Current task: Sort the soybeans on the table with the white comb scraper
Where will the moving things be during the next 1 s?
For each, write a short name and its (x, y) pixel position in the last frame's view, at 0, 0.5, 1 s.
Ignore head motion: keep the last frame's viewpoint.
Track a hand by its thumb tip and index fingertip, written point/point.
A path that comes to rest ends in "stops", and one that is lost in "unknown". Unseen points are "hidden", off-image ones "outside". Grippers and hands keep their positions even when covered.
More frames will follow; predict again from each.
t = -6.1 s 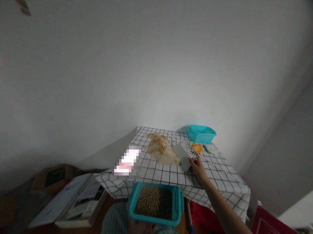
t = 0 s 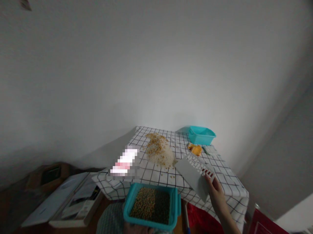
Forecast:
white comb scraper: (194, 175) (191, 178) (189, 180)
teal tray with beans: (151, 206) (151, 206) (160, 209)
left hand: (157, 226)/(158, 212) outside/(152, 220) (156, 232)/(157, 223)
right hand: (207, 176)/(205, 170) (203, 181)/(201, 177) (205, 180)/(202, 174)

